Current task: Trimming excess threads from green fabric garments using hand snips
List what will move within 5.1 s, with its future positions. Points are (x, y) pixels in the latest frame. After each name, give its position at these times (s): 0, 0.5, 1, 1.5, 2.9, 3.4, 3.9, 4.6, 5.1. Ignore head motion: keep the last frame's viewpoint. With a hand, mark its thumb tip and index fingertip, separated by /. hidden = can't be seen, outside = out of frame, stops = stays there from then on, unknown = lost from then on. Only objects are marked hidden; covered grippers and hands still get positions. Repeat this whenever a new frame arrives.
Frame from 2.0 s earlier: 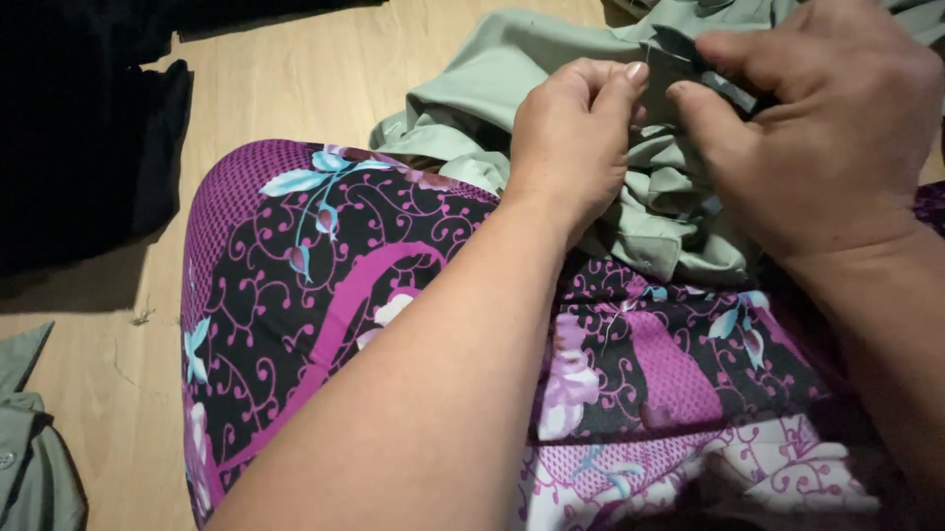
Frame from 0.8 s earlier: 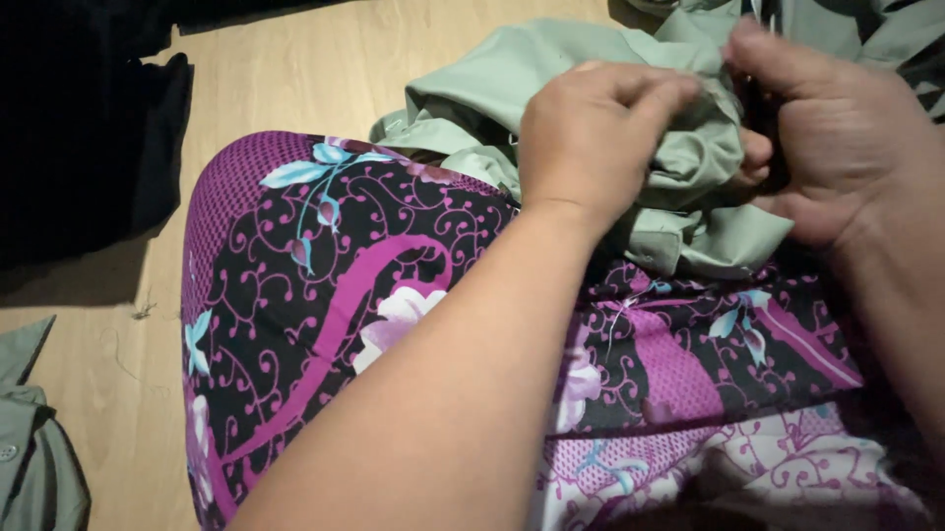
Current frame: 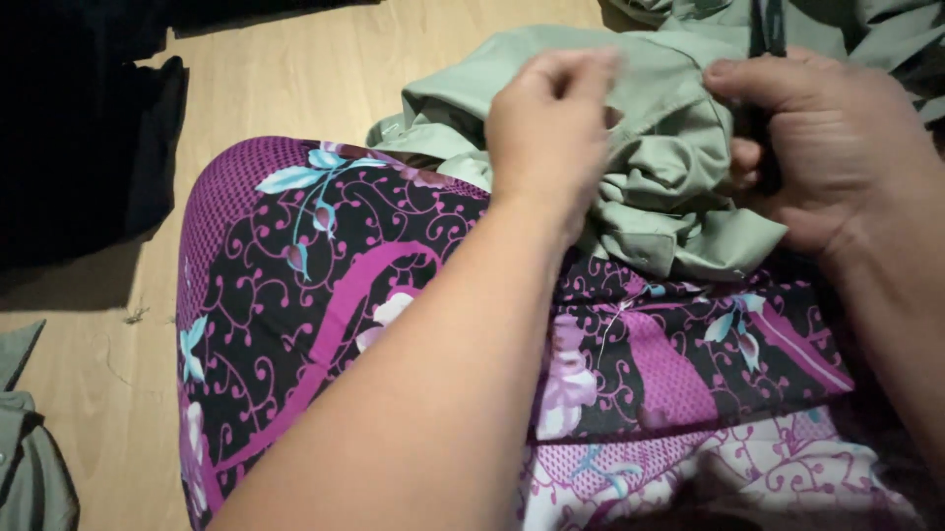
light green shirt: (628, 155) (622, 144) (598, 144) (631, 118) (603, 97) (643, 122) stops
black thread snips: (765, 81) (773, 65) (763, 52) (760, 130) (749, 108) (746, 109) (746, 109) (739, 110) (749, 108)
left hand: (614, 56)/(618, 59) (573, 52)/(602, 105) (554, 114)/(566, 84) (660, 166)/(699, 108) (692, 179)/(685, 159) (663, 148)/(655, 164) (667, 154)/(659, 171) stops
right hand: (707, 79)/(740, 81) (735, 105)/(723, 77) (695, 86)/(678, 74) (715, 62)/(732, 94) (705, 146)/(719, 168) (701, 124)/(711, 144) (699, 125)/(705, 145) (695, 130)/(712, 152) (710, 126)/(715, 140)

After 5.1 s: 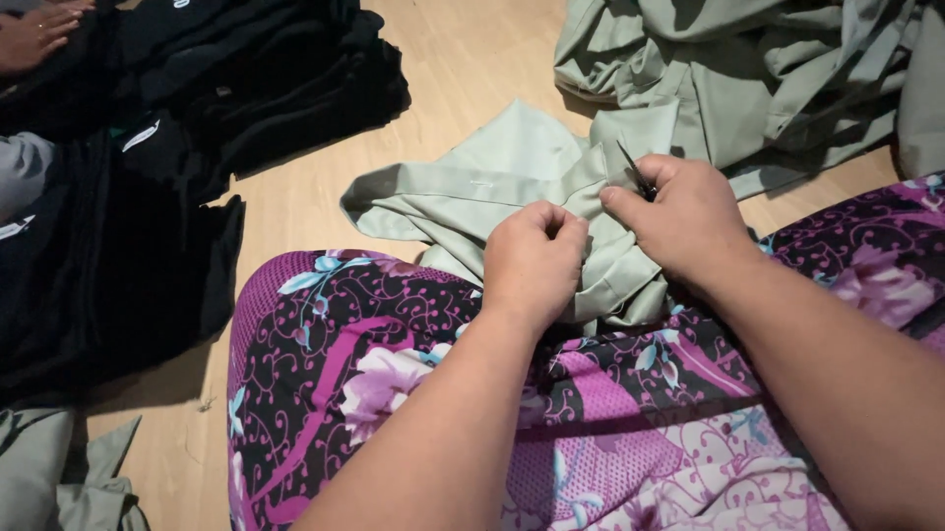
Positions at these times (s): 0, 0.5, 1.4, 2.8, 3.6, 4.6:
light green shirt: (561, 198) (560, 197) (559, 197) (525, 199) stops
black thread snips: (639, 177) (638, 176) (637, 180) (600, 185) (620, 199) (616, 200)
left hand: (578, 224)/(582, 237) (576, 223)/(580, 236) (578, 225)/(581, 237) (587, 238)/(529, 167) (592, 231)/(544, 174) (590, 225)/(561, 188)
right hand: (613, 195)/(622, 204) (608, 195)/(621, 206) (604, 197)/(616, 209) (570, 197)/(563, 201) (567, 203)/(573, 209) (563, 205)/(579, 218)

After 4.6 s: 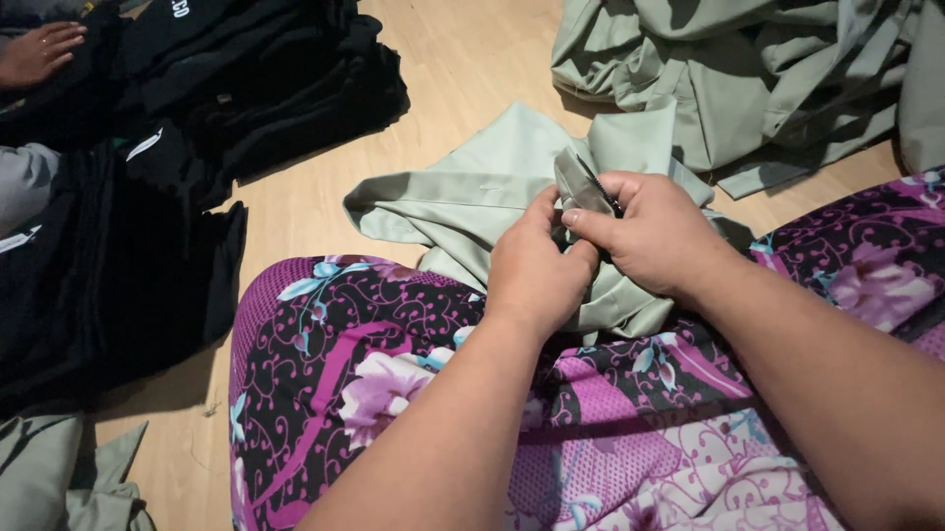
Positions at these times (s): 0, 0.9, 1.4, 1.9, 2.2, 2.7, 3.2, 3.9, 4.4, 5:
light green shirt: (524, 199) (523, 197) (522, 197) (525, 200) (527, 197) (527, 196) (562, 200) (551, 218) (574, 214) (548, 216)
black thread snips: (610, 204) (608, 201) (608, 203) (610, 203) (630, 179) (615, 183) (628, 170) (702, 121) (702, 118) (734, 113)
left hand: (585, 228)/(556, 192) (583, 232)/(556, 191) (587, 229)/(561, 188) (586, 233)/(554, 190) (594, 239)/(574, 183) (598, 242)/(563, 193) (598, 245)/(545, 170) (494, 180)/(510, 212) (563, 201)/(557, 203) (485, 181)/(514, 196)
right hand: (557, 209)/(573, 222) (560, 210)/(576, 222) (561, 210)/(579, 222) (564, 212)/(583, 226) (591, 183)/(596, 192) (589, 190)/(591, 201) (584, 173)/(583, 171) (630, 147)/(647, 141) (652, 141)/(680, 127) (672, 119)/(683, 129)

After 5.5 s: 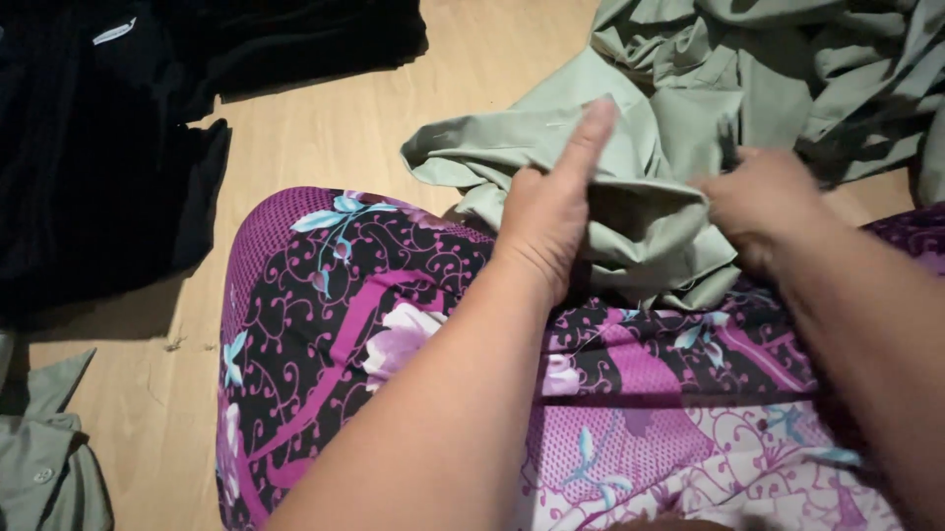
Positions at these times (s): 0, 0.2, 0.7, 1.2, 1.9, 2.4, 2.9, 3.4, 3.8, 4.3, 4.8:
light green shirt: (613, 184) (613, 180) (598, 166) (602, 167) (582, 170) (611, 174) (660, 199) (650, 179) (624, 174) (614, 153) (611, 165)
black thread snips: (729, 150) (728, 129) (742, 143) (813, 126) (717, 152) (745, 114) (766, 109) (769, 118) (751, 85) (710, 99) (800, 131)
left hand: (607, 106)/(573, 165) (645, 104)/(597, 156) (551, 137)/(540, 144) (481, 136)/(494, 140) (460, 132)/(477, 137) (529, 52)/(338, 41) (715, 82)/(695, 61) (649, 44)/(659, 54) (577, 19)/(608, 66) (626, 190)/(566, 79) (446, 110)/(441, 94)
right hand: (678, 192)/(738, 162) (657, 162)/(667, 134) (646, 187)/(720, 136) (751, 129)/(760, 118) (680, 192)/(695, 165) (710, 125)/(729, 122) (738, 116)/(738, 116) (753, 109)/(752, 112) (670, 97)/(677, 86) (640, 117)/(645, 113) (783, 32)/(765, 35)

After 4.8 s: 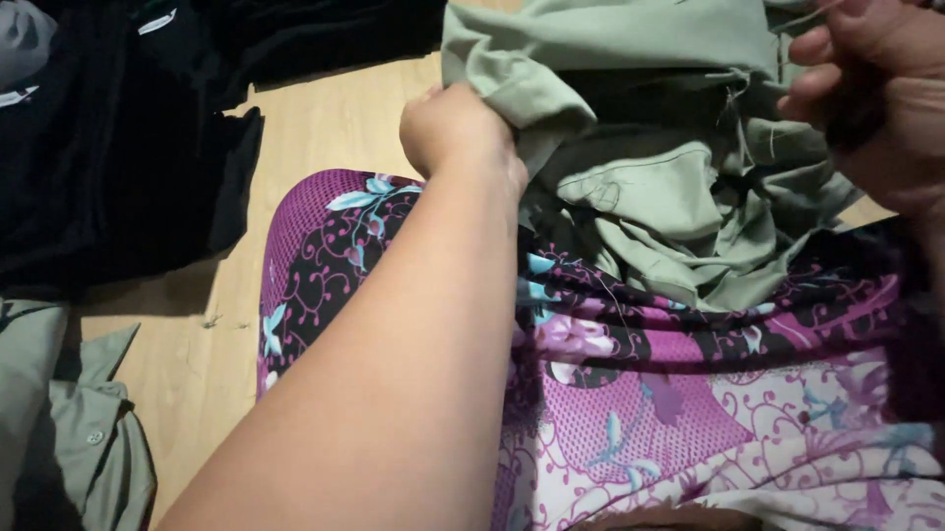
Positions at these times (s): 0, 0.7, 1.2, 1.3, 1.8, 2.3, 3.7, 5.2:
light green shirt: (650, 148) (694, 171) (686, 132) (679, 136) (666, 115) (657, 118) (653, 133) (650, 142)
black thread snips: (856, 111) (863, 127) (852, 129) (819, 108) (766, 202) (739, 192) (806, 128) (814, 85)
left hand: (482, 93)/(478, 76) (727, 127)/(725, 125) (704, 120)/(701, 125) (679, 129)/(678, 141) (669, 163)/(664, 170) (666, 172)/(666, 186) (638, 157)/(649, 181) (655, 151)/(651, 160)
right hand: (842, 4)/(821, 8) (839, 37)/(818, 39) (831, 15)/(752, 87) (829, 38)/(734, 122) (745, 147)/(684, 227) (719, 173)/(692, 238) (801, 64)/(743, 148) (744, 160)/(773, 146)

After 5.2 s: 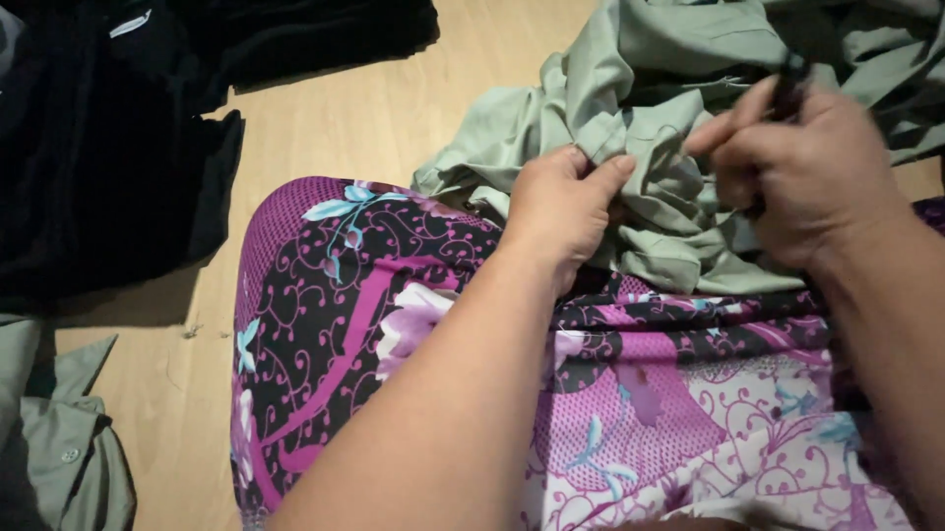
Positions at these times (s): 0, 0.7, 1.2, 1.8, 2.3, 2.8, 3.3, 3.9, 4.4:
light green shirt: (628, 148) (645, 155) (670, 145) (671, 143) (628, 159) (629, 157) (642, 153) (649, 155) (633, 161)
black thread snips: (787, 91) (825, 77) (907, 114) (818, 127) (751, 137) (723, 141) (795, 100) (754, 90) (717, 112)
left hand: (632, 157)/(629, 165) (611, 136)/(545, 87) (604, 192)/(622, 197) (540, 108)/(552, 125) (548, 116)/(557, 137) (569, 119)/(569, 85) (635, 184)/(564, 171) (630, 118)/(580, 99) (599, 126)/(605, 131)
right hand: (720, 165)/(748, 151) (748, 120)/(762, 122) (887, 60)/(883, 61) (888, 51)/(886, 51) (681, 157)/(679, 140) (647, 173)/(665, 108) (746, 111)/(762, 121) (686, 110)/(698, 99) (658, 131)/(683, 124)

